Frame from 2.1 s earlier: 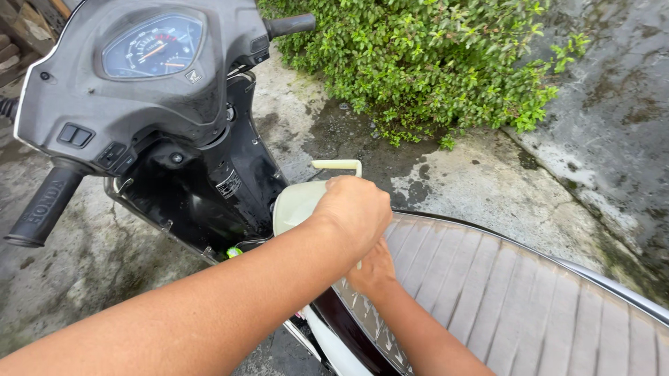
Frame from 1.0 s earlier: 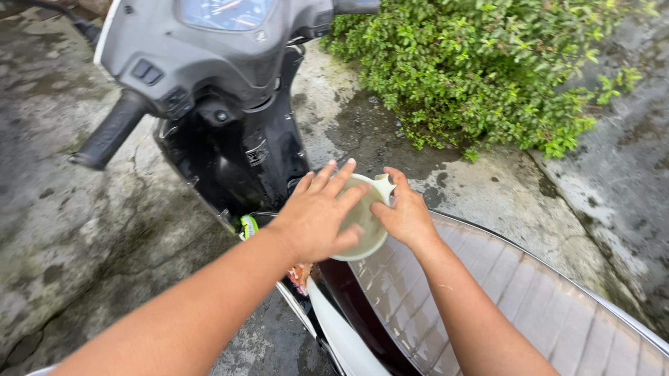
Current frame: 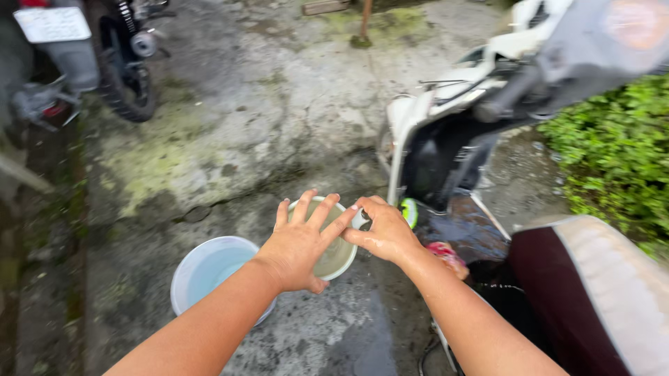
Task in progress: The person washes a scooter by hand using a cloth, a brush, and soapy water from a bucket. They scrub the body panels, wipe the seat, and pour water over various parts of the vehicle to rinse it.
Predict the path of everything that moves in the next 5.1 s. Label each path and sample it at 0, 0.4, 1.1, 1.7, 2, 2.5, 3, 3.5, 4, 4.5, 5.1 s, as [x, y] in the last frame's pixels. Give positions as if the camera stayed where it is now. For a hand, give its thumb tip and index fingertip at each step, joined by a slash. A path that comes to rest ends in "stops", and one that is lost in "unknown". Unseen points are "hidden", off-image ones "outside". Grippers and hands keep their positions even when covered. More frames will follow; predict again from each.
pale green plastic mug: [326, 242] [243, 260] [252, 262] [253, 254] [251, 258] [251, 273] [246, 253] [249, 214] [306, 170] [449, 170] outside
left hand: [319, 291]/[355, 209] [243, 294]/[252, 225] [262, 284]/[257, 259] [267, 285]/[260, 267] [268, 284]/[258, 266] [260, 288]/[254, 262] [248, 276]/[253, 257] [241, 248]/[249, 250] [281, 203]/[291, 203] [409, 188]/[414, 192] [651, 205]/[663, 212]
right hand: [344, 236]/[353, 207] [257, 243]/[268, 237] [267, 272]/[270, 258] [265, 267]/[262, 263] [267, 271]/[263, 263] [267, 269]/[265, 263] [269, 251]/[273, 249] [273, 218]/[281, 216] [329, 179]/[335, 145] [439, 227]/[469, 204] outside

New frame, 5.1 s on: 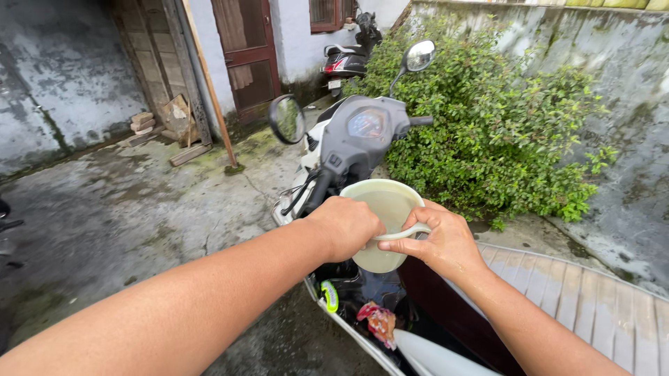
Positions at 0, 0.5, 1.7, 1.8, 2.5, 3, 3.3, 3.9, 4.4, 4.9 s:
pale green plastic mug: [383, 222] [418, 175] [416, 112] [417, 112] [418, 118] [417, 111] [418, 111] [409, 109] stops
left hand: [359, 244]/[369, 243] [393, 194]/[406, 191] [383, 117]/[381, 87] [385, 129]/[373, 103] [407, 142]/[413, 129] [389, 126]/[382, 103] [404, 136]/[407, 121] [377, 127]/[372, 103] [386, 143]/[367, 126] [395, 149]/[379, 129]
right hand: [383, 249]/[408, 239] [419, 194]/[442, 188] [416, 117]/[433, 116] [416, 117]/[433, 116] [416, 124]/[434, 120] [415, 117]/[433, 112] [414, 119]/[432, 111] [407, 117]/[422, 108] stops

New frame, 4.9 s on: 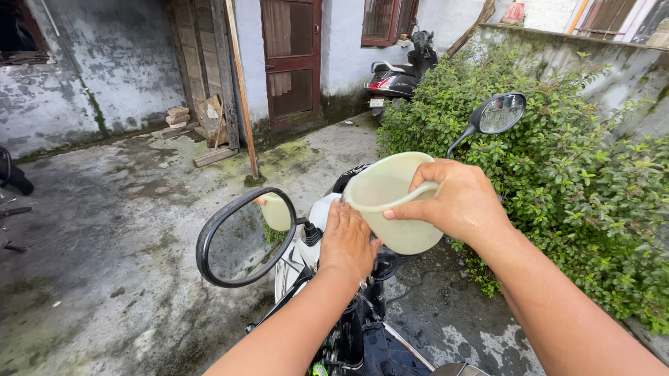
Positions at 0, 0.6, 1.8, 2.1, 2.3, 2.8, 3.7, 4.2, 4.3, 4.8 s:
pale green plastic mug: [395, 204] [419, 198] [459, 188] [441, 194] [418, 192] [394, 194] [364, 193] [340, 202] [344, 209] [373, 244]
left hand: [381, 242]/[361, 206] [400, 227]/[388, 186] [409, 226]/[414, 202] [402, 222]/[392, 186] [391, 222]/[378, 185] [368, 230]/[356, 194] [376, 212]/[342, 178] [362, 202]/[316, 192] [365, 204]/[317, 194] [382, 257]/[331, 249]
right hand: [392, 218]/[419, 199] [411, 213]/[437, 195] [444, 200]/[472, 185] [429, 208]/[455, 190] [409, 210]/[431, 187] [387, 205]/[412, 187] [372, 189]/[385, 179] [344, 221]/[361, 190] [338, 239]/[342, 212] [379, 214]/[369, 200]

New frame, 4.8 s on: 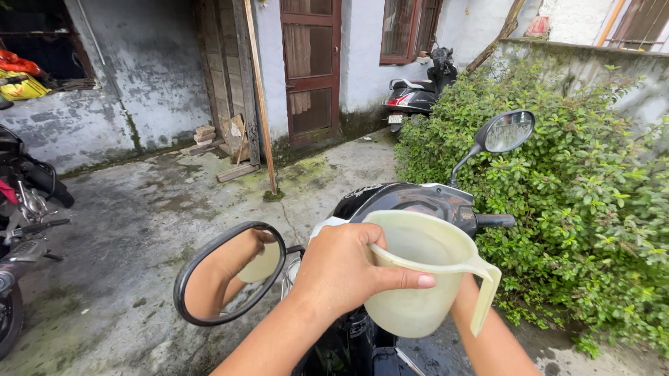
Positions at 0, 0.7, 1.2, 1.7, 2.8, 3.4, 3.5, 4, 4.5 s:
pale green plastic mug: [417, 272] [403, 292] [399, 269] [404, 276] [419, 350] [419, 363] [415, 361] [408, 366] [425, 365]
left hand: [427, 287]/[372, 275] [407, 255]/[361, 262] [396, 223]/[370, 238] [406, 237]/[365, 255] [417, 372]/[386, 358] [407, 361]/[385, 361] [406, 374]/[383, 366] [389, 341]/[368, 357] [419, 367]/[386, 356]
right hand: [418, 239]/[407, 223] [347, 244]/[346, 210] [344, 266]/[337, 224] [374, 216]/[405, 192] [422, 292]/[397, 313] [388, 341]/[374, 335] [392, 347]/[377, 335] [371, 346]/[355, 335] [399, 342]/[383, 333]

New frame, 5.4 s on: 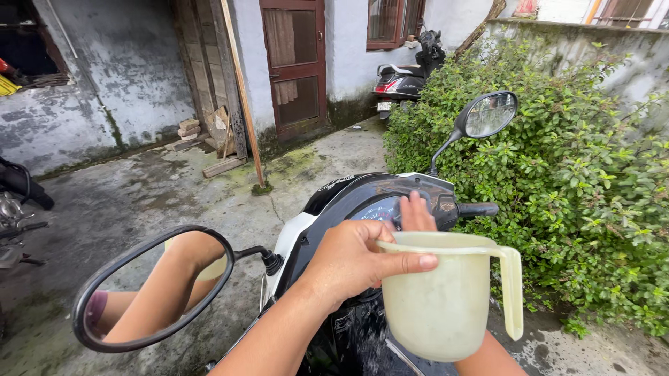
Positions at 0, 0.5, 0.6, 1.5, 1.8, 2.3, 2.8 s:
pale green plastic mug: [436, 296] [414, 235] [417, 232] outside outside outside outside
left hand: [428, 259]/[388, 261] [386, 197]/[370, 221] [387, 194]/[370, 221] outside outside outside outside
right hand: [390, 233]/[409, 200] [349, 244]/[346, 220] [340, 246]/[339, 224] outside/[461, 365] outside outside outside

